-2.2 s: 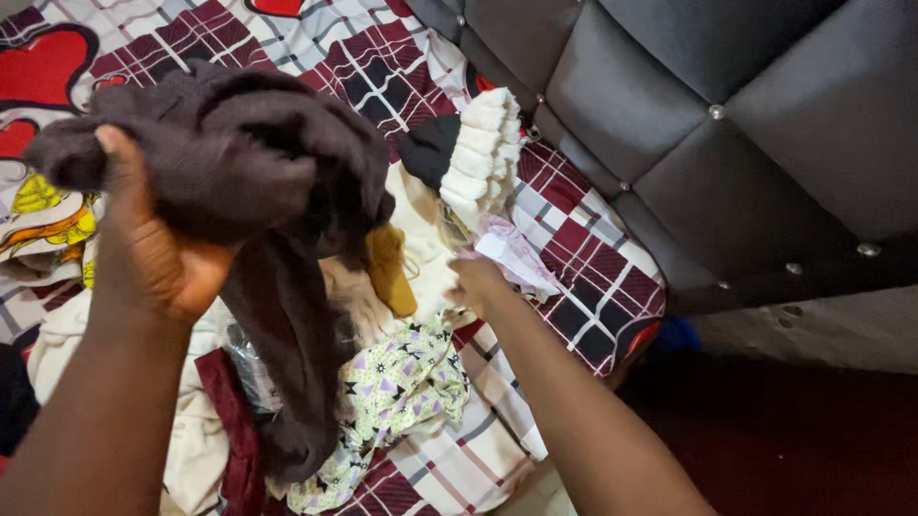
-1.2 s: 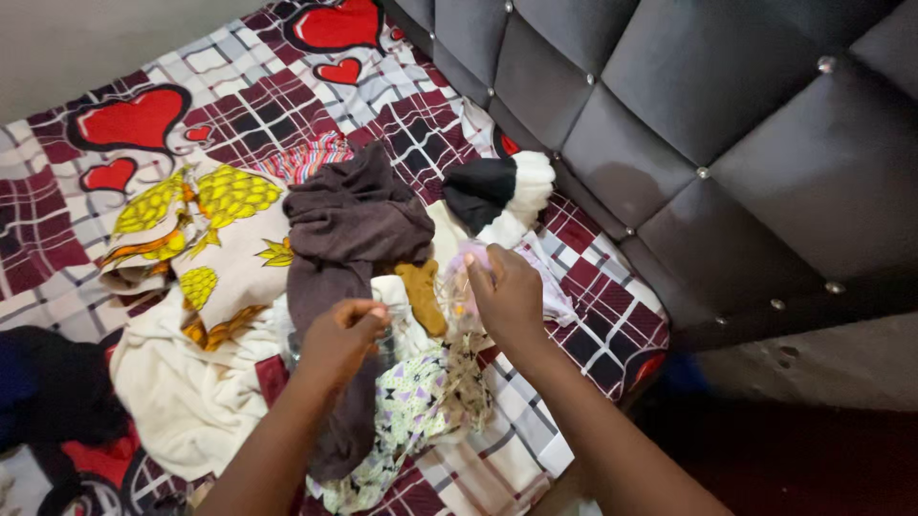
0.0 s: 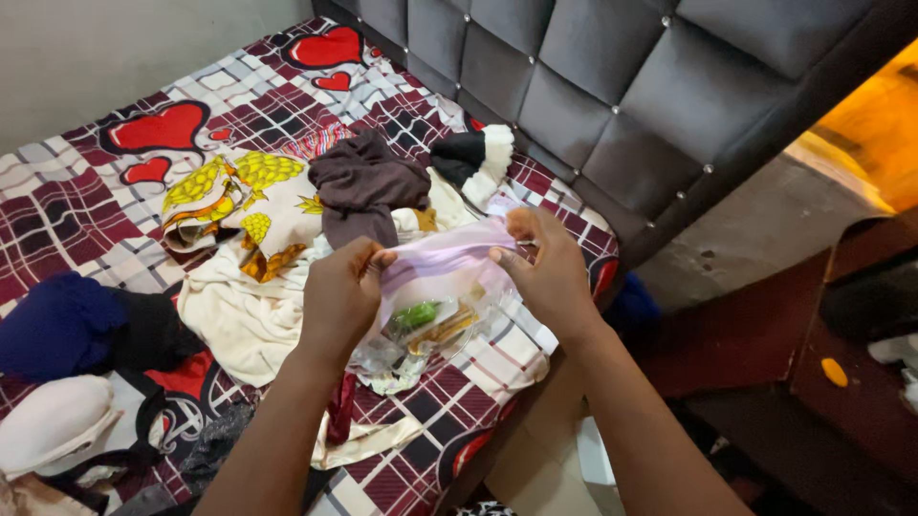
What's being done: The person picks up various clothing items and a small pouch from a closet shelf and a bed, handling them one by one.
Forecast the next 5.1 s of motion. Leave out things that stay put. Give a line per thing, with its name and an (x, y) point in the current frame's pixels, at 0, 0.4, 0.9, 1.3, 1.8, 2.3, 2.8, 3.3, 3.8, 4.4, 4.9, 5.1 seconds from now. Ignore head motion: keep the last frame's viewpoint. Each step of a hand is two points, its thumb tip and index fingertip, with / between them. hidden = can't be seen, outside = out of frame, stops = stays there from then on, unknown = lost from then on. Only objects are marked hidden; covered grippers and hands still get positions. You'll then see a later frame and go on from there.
small pouch with lilac top: (438, 298) (446, 337) (482, 322) (553, 380) outside outside outside outside outside outside outside outside
left hand: (385, 256)/(384, 256) (420, 271)/(423, 274) (445, 324)/(432, 303) (502, 335)/(490, 321) (695, 513)/(698, 474) outside outside outside outside outside outside outside
right hand: (491, 255)/(506, 224) (469, 303)/(469, 281) (530, 303)/(546, 295) (599, 364)/(632, 347) outside outside outside outside outside outside outside outside

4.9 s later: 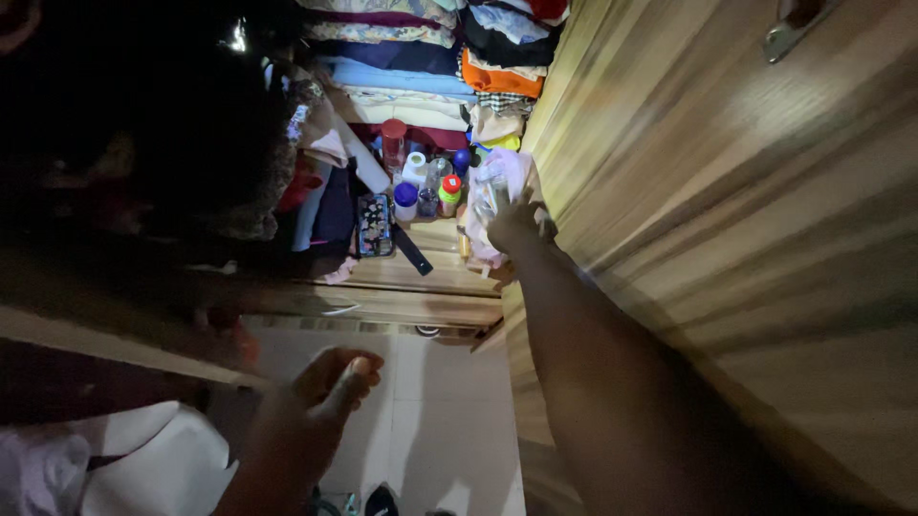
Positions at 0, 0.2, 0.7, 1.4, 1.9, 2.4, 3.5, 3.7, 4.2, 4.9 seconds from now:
small pouch with lilac top: (495, 208) (494, 196) (493, 194) (491, 198) (480, 196) (480, 196) (480, 196) hidden hidden hidden
left hand: (364, 363)/(373, 372) (370, 367)/(377, 381) (360, 392)/(369, 403) (370, 346)/(385, 354) (345, 261)/(368, 255) (345, 452)/(383, 419) unknown
right hand: (501, 206)/(504, 192) (500, 221)/(507, 204) (505, 206)/(508, 206) (489, 180)/(504, 175) (495, 222)/(480, 243) (524, 368)/(522, 369) outside outside unknown

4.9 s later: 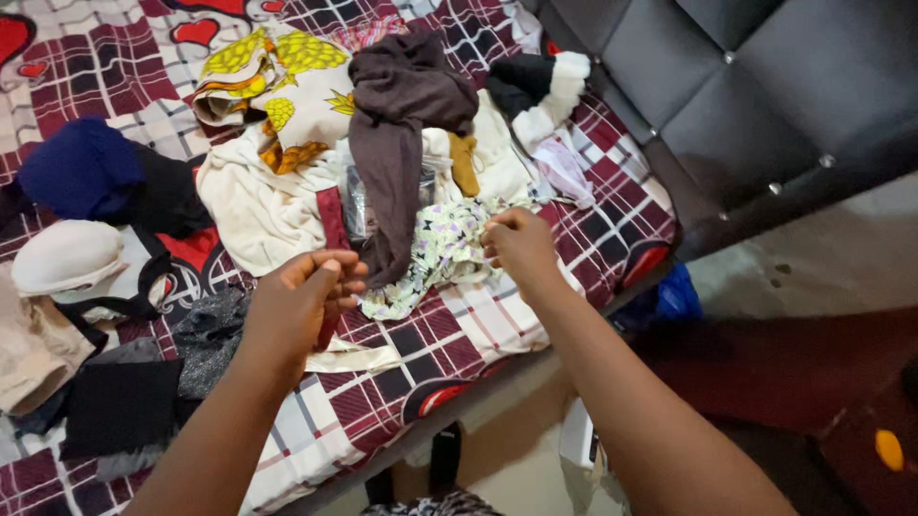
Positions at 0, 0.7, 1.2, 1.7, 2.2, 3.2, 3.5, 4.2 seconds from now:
clear plastic bag of accessories: (359, 201) (359, 201) (351, 205) (363, 189) (339, 212) (139, 238) (198, 274) (529, 495)
left hand: (334, 265)/(354, 259) (270, 247)/(294, 242) (242, 283)/(272, 281) (249, 307)/(280, 302) (239, 285)/(268, 289) (115, 258)/(215, 224) (178, 298)/(213, 196) (478, 291)/(508, 321)
right hand: (487, 226)/(486, 229) (407, 206)/(399, 159) (405, 220)/(414, 187) (382, 189)/(379, 170) (367, 151)/(401, 147) (265, 178)/(274, 110) (303, 210)/(292, 218) (542, 484)/(592, 412)

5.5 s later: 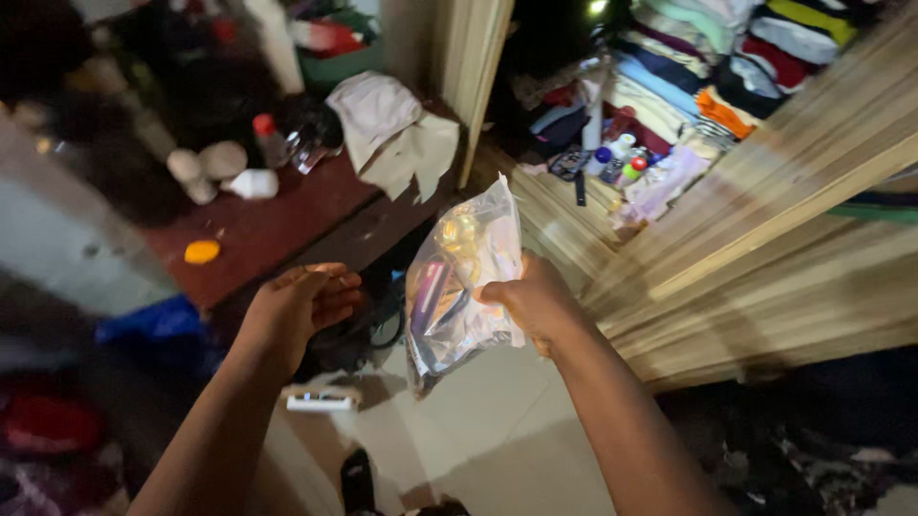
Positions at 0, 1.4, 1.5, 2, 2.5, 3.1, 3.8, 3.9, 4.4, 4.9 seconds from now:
clear plastic bag of accessories: (462, 284) (620, 207) (632, 191) (731, 133) (711, 154) (708, 149) (693, 156) stops
left hand: (321, 272)/(340, 270) (514, 146)/(522, 163) (523, 149)/(532, 164) (527, 134)/(530, 157) (521, 158)/(518, 183) (519, 145)/(518, 172) (485, 84)/(507, 114) (475, 83)/(497, 111) (331, 144)/(355, 155) (86, 258)/(119, 248)
right hand: (481, 293)/(482, 264) (630, 203)/(657, 199) (640, 183)/(669, 183) (744, 141)/(763, 136) (702, 165)/(716, 159) (696, 157)/(719, 137) (580, 108)/(577, 116) (569, 110)/(565, 118) (433, 156)/(426, 166) (232, 227)/(233, 243)

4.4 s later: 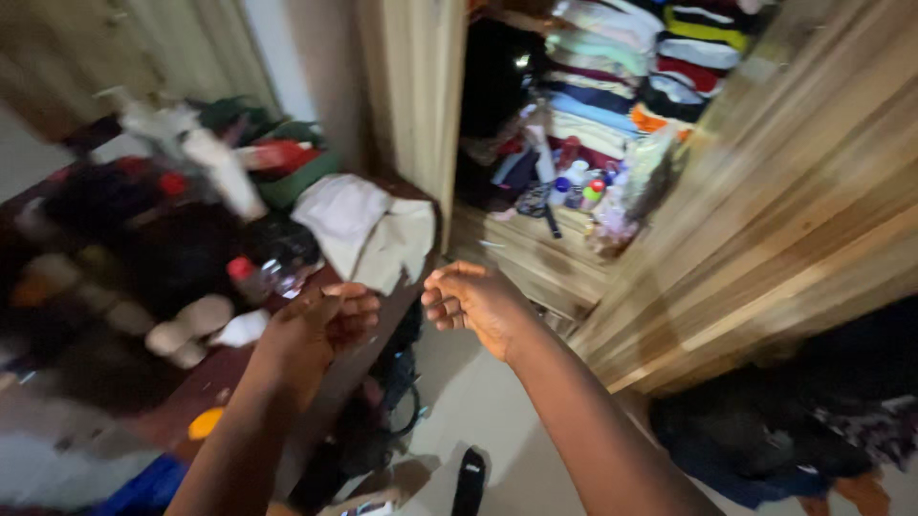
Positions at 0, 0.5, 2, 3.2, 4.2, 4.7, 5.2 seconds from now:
left hand: (335, 294)/(357, 294) outside/(141, 500) unknown
right hand: (440, 276)/(435, 285) (276, 443)/(277, 456) outside outside unknown

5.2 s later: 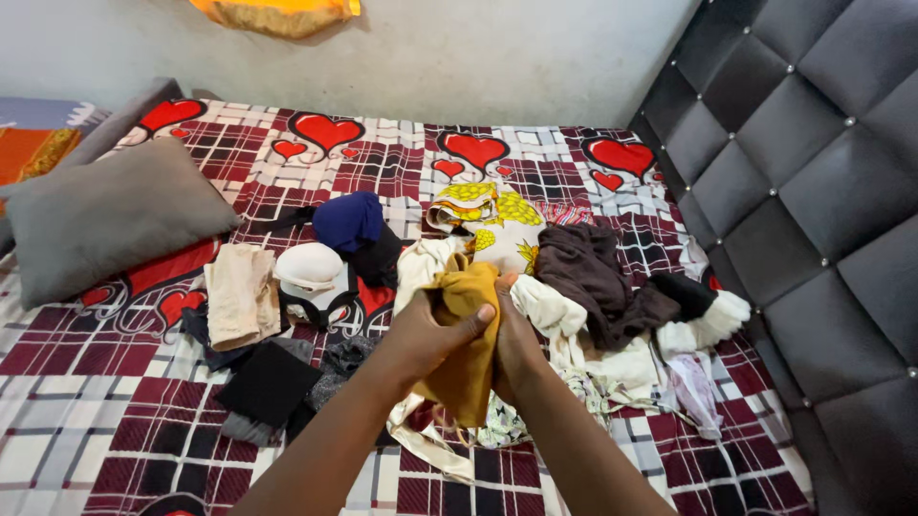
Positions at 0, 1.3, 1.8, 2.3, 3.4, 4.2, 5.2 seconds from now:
mustard yellow garment: (463, 337) (443, 322) (440, 328) (458, 317) (474, 311) (345, 290) (277, 381)
left hand: (488, 309)/(467, 293) (419, 327)/(399, 291) (389, 324)/(356, 300) (395, 279)/(428, 284) (468, 346)/(457, 318) (298, 282)/(323, 264) (274, 393)/(264, 382)
right hand: (509, 277)/(456, 286) (463, 307)/(461, 282) (475, 297)/(475, 272) (472, 321)/(465, 284) (483, 275)/(460, 285) (346, 240)/(360, 248) (404, 394)/(397, 410)

